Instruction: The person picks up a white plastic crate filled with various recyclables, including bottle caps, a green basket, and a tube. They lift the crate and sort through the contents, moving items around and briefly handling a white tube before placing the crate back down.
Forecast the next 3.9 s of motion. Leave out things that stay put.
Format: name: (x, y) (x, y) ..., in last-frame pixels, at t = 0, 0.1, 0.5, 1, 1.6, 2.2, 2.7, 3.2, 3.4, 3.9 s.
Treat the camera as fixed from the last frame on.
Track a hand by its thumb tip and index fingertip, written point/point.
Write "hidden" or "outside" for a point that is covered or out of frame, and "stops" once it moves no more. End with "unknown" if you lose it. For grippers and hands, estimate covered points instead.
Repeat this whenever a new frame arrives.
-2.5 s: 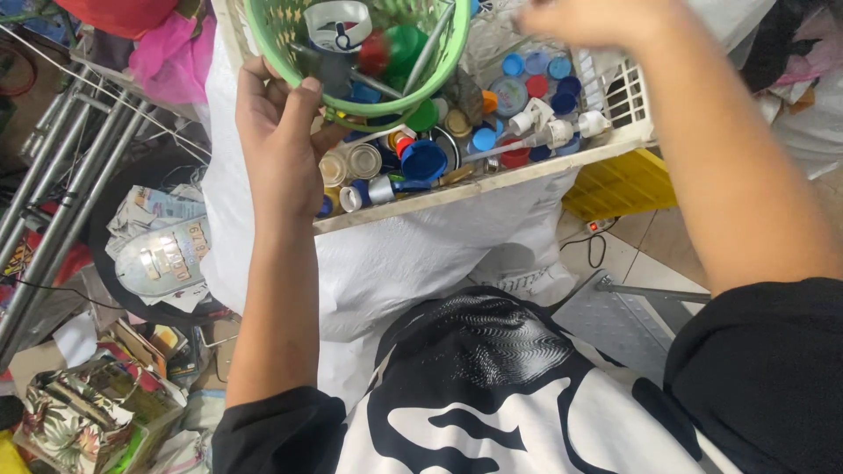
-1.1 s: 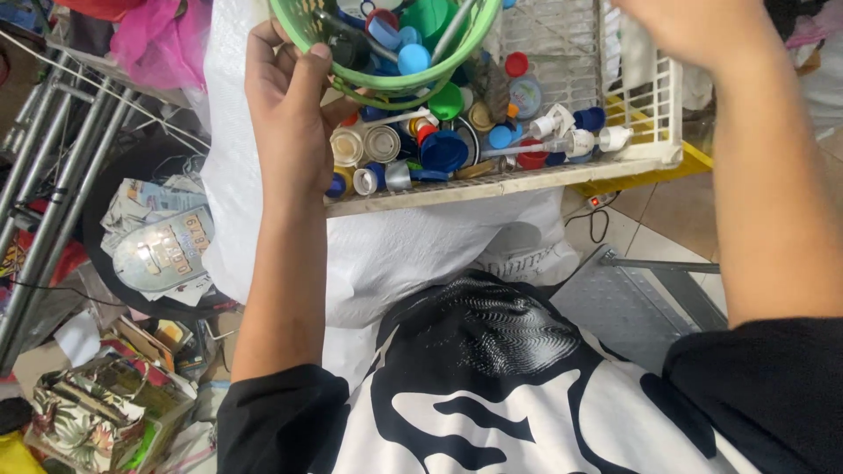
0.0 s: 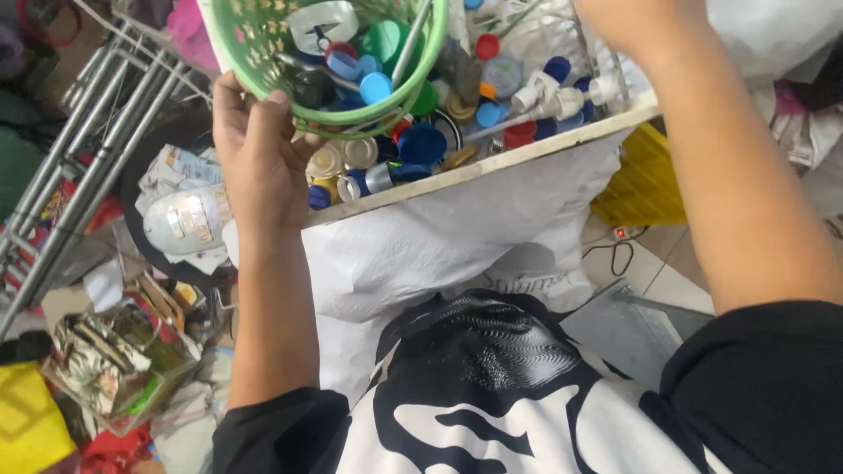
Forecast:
green basket with star holes: (329, 46) (327, 53) (342, 68) (363, 45) (362, 37) (358, 16) (357, 12) (351, 12) stops
white squeeze tube: hidden hidden hidden hidden hidden hidden (491, 11) (498, 20) outside (334, 56)
gold bottle cap: (462, 105) (462, 105) (462, 105) (462, 105) (462, 105) (476, 116) outside (358, 19) stops
pale blue round lid: (502, 75) (502, 75) (517, 81) (511, 55) (307, 28) (307, 28) (307, 28) (307, 28) (307, 28) hidden
left hand: (268, 88)/(252, 68) (271, 93)/(255, 70) (270, 92)/(257, 72) (284, 96)/(271, 75) (292, 89)/(284, 76) (291, 81)/(284, 68) (290, 77)/(283, 63) (285, 76)/(280, 64) stops

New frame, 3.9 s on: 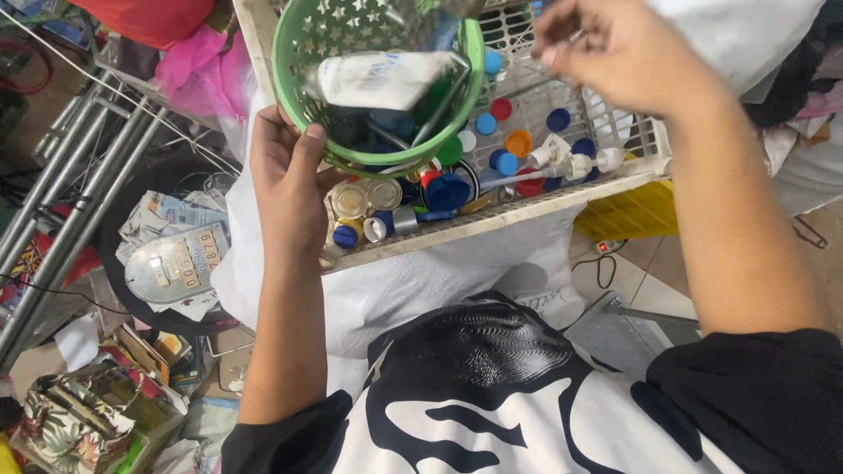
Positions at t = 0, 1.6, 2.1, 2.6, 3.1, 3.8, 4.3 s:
white spray trigger head: (552, 153) (552, 153) (552, 153) (552, 153) (552, 153) (554, 110) (486, 178)
white pump dispenser: (595, 162) (595, 162) (577, 173) hidden hidden hidden hidden
orange bottle cap: (519, 142) (397, 55) (371, 61) stops
right hand: (545, 73)/(528, 52) (536, 91)/(537, 70) (551, 178)/(538, 157) (684, 48)/(690, 29) (515, 73)/(511, 69) (554, 143)/(546, 111) (517, 168)/(503, 155)

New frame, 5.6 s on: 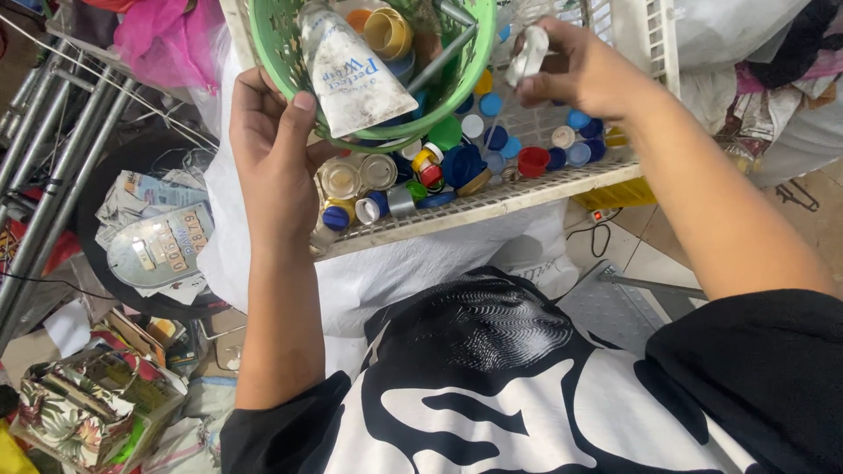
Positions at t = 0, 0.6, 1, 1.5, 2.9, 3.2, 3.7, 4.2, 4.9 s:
green basket with star holes: (371, 53) (373, 51) (372, 51) (374, 52) (458, 22) stops
white spray trigger head: (529, 55) (620, 9) (623, 9) (617, 15) (607, 17) (585, 26) (602, 36) (765, 12) outside
left hand: (302, 90)/(293, 75) (304, 91)/(296, 77) (304, 89)/(296, 76) (303, 92)/(293, 76) (534, 33)/outside (564, 31)/(555, 13) (570, 30)/(570, 20) (711, 6)/(689, 9) outside
right hand: (523, 91)/(514, 47) outside/(596, 7) outside/(593, 4) (566, 7)/(581, 28) (618, 21)/(606, 5) (590, 32)/(570, 30) (584, 91)/(574, 24) (734, 70)/(702, 10) (803, 145)/(778, 127)

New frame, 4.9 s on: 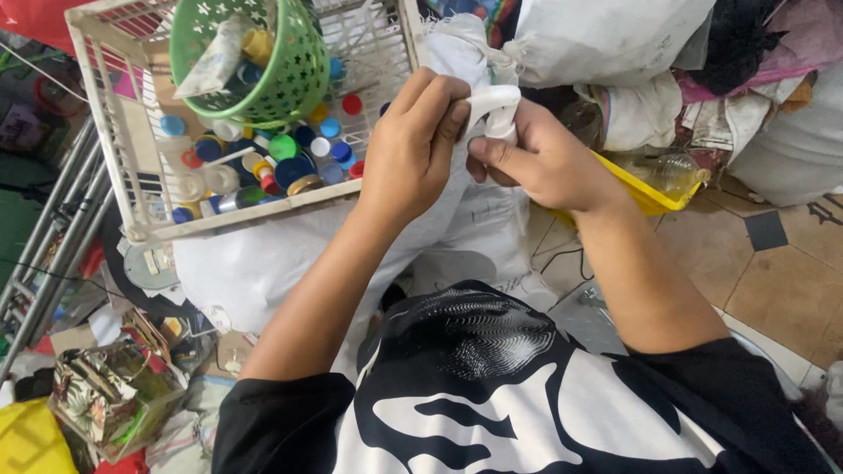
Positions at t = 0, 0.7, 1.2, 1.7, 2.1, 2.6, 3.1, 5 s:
green basket with star holes: (250, 55) (250, 55) (250, 55) (250, 55) (250, 55) (250, 55) (250, 55) (286, 66)
white spray trigger head: (493, 109) (561, 163) (568, 160) (552, 160) (555, 164) (562, 172) (569, 151) hidden
left hand: (464, 105)/(463, 99) (538, 157)/(539, 150) (549, 161)/(546, 155) (534, 165)/(530, 161) (539, 165)/(536, 161) (544, 169)/(542, 160) (519, 152)/(517, 143) (207, 250)/(209, 230)
right hand: (481, 140)/(473, 125) (526, 184)/(527, 181) (558, 174)/(550, 165) (539, 173)/(538, 164) (546, 184)/(537, 164) (528, 191)/(527, 188) (537, 170)/(543, 174) (354, 27)/(365, 24)

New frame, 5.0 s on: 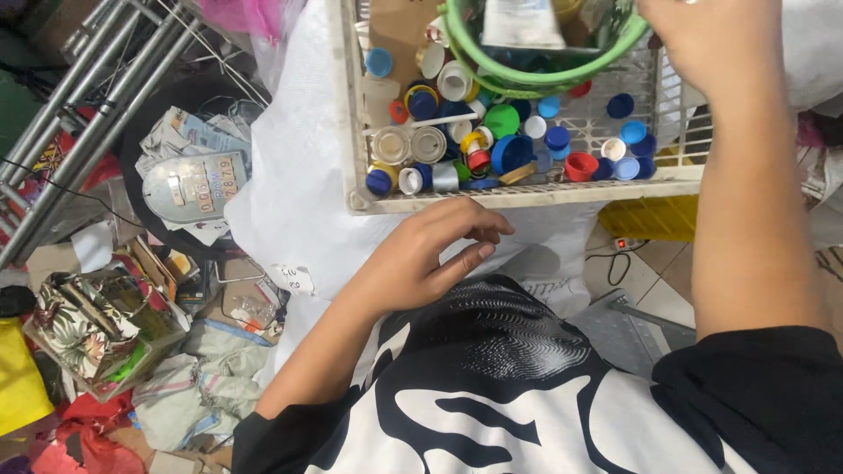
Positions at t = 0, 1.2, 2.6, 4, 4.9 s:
white plastic crate: (527, 79) (538, 72) (536, 60) (536, 60) (524, 56)
green basket with star holes: (547, 26) (663, 87) stops
dark blue bottle cap: (379, 182) (379, 182) (486, 99) (525, 133) hidden
left hand: (485, 251)/(505, 229) (360, 135)/(352, 90) (470, 121)/(470, 99) (522, 204)/(520, 122) (504, 226)/(498, 178)
right hand: (660, 2)/(666, 1) (446, 26)/(456, 4) (486, 111)/(476, 83) (522, 139)/(510, 122) (729, 142)/(784, 54)

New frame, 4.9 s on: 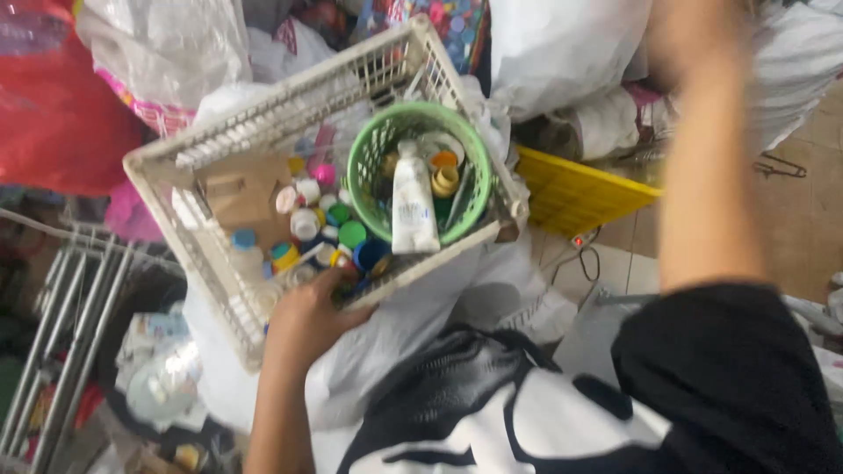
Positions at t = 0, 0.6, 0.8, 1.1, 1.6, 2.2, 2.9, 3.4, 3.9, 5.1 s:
white plastic crate: (329, 184) (324, 194) (323, 191) (324, 186) (327, 178) (345, 155) (361, 196) (366, 274) (372, 264) (344, 355)
green basket with star holes: (419, 178) (416, 176) (416, 170) (406, 151) (387, 117) (327, 119) (394, 241) stops
white squeeze tube: (412, 204) (404, 195) (402, 194) (391, 185) (363, 124) (326, 140) (407, 271) stops
thin white plastic stick: (303, 261) (303, 261) (303, 261) (303, 261) (303, 261) (303, 261) (303, 261) (303, 261) (335, 380) (331, 463)
left hand: (370, 314)/(351, 278) (369, 310)/(348, 274) (368, 311)/(346, 276) (369, 302)/(344, 276) (331, 316)/(306, 299) (269, 293)/(233, 271) (327, 359)/(302, 334) (378, 439)/(350, 423) (360, 434)/(349, 420) outside
right hand: (486, 180)/(477, 115) (382, 261)/(373, 217) (388, 254)/(380, 216) (386, 253)/(364, 203) (367, 185)/(347, 161) (338, 200)/(304, 192) (366, 267)/(341, 258) (417, 345)/(387, 350) (395, 373)/(368, 369) (401, 328)/(371, 311)

